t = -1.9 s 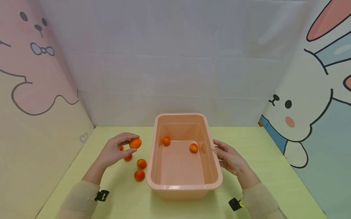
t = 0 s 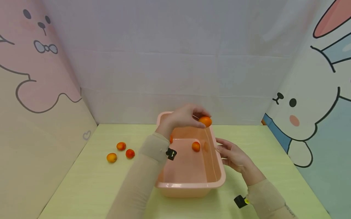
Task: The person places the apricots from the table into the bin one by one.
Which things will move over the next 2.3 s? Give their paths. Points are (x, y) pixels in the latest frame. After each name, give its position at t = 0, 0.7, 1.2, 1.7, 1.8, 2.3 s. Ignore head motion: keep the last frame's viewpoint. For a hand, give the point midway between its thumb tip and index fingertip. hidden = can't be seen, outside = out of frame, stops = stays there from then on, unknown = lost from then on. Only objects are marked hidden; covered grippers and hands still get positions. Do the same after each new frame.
orange apricot: (205, 122) (196, 132) (196, 140) (197, 145) (197, 145) (196, 166)
left hand: (207, 122) (197, 133) (196, 140) (198, 145) (198, 145) (202, 135)

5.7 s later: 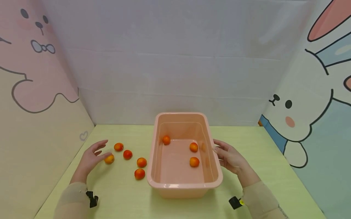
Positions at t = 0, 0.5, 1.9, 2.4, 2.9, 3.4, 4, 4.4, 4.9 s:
yellow-orange apricot: (109, 159) (109, 159) (108, 160) (105, 156) (111, 147) (118, 143) (128, 135) (144, 120) (166, 104)
left hand: (108, 147) (107, 151) (109, 158) (106, 154) (112, 146) (118, 142) (128, 135) (143, 120) (166, 104)

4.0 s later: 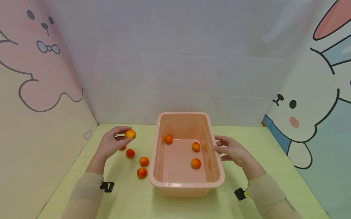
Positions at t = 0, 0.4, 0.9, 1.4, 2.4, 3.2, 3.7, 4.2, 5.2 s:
yellow-orange apricot: (131, 134) (146, 120) (168, 104) (188, 103) (189, 125) (187, 130) (185, 140) stops
left hand: (130, 134) (145, 120) (168, 104) (189, 103) (190, 125) (188, 130) (192, 119) (200, 103) (169, 87)

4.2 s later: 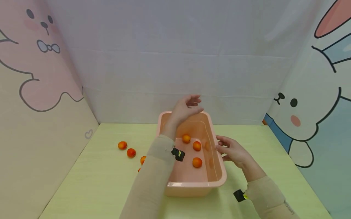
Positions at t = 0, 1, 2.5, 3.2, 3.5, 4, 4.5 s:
left hand: (201, 102) (170, 85) (129, 118) (124, 132) (123, 136) (123, 140) (124, 143)

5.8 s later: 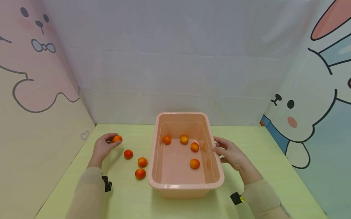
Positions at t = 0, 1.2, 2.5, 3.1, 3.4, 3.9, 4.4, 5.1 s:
red-orange apricot: (117, 140) (138, 113) (186, 99) (191, 117) (192, 121) (193, 130) (193, 136) (191, 151)
left hand: (119, 138) (138, 112) (187, 100) (192, 117) (192, 122) (193, 131) (192, 137) (192, 136)

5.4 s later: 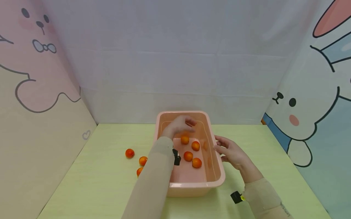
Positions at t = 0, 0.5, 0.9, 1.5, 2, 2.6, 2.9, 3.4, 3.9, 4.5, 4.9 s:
left hand: (195, 127) (199, 116) (201, 109) (191, 97) (164, 99) (141, 122) (135, 132) (131, 141) (129, 146) (130, 150) (131, 151)

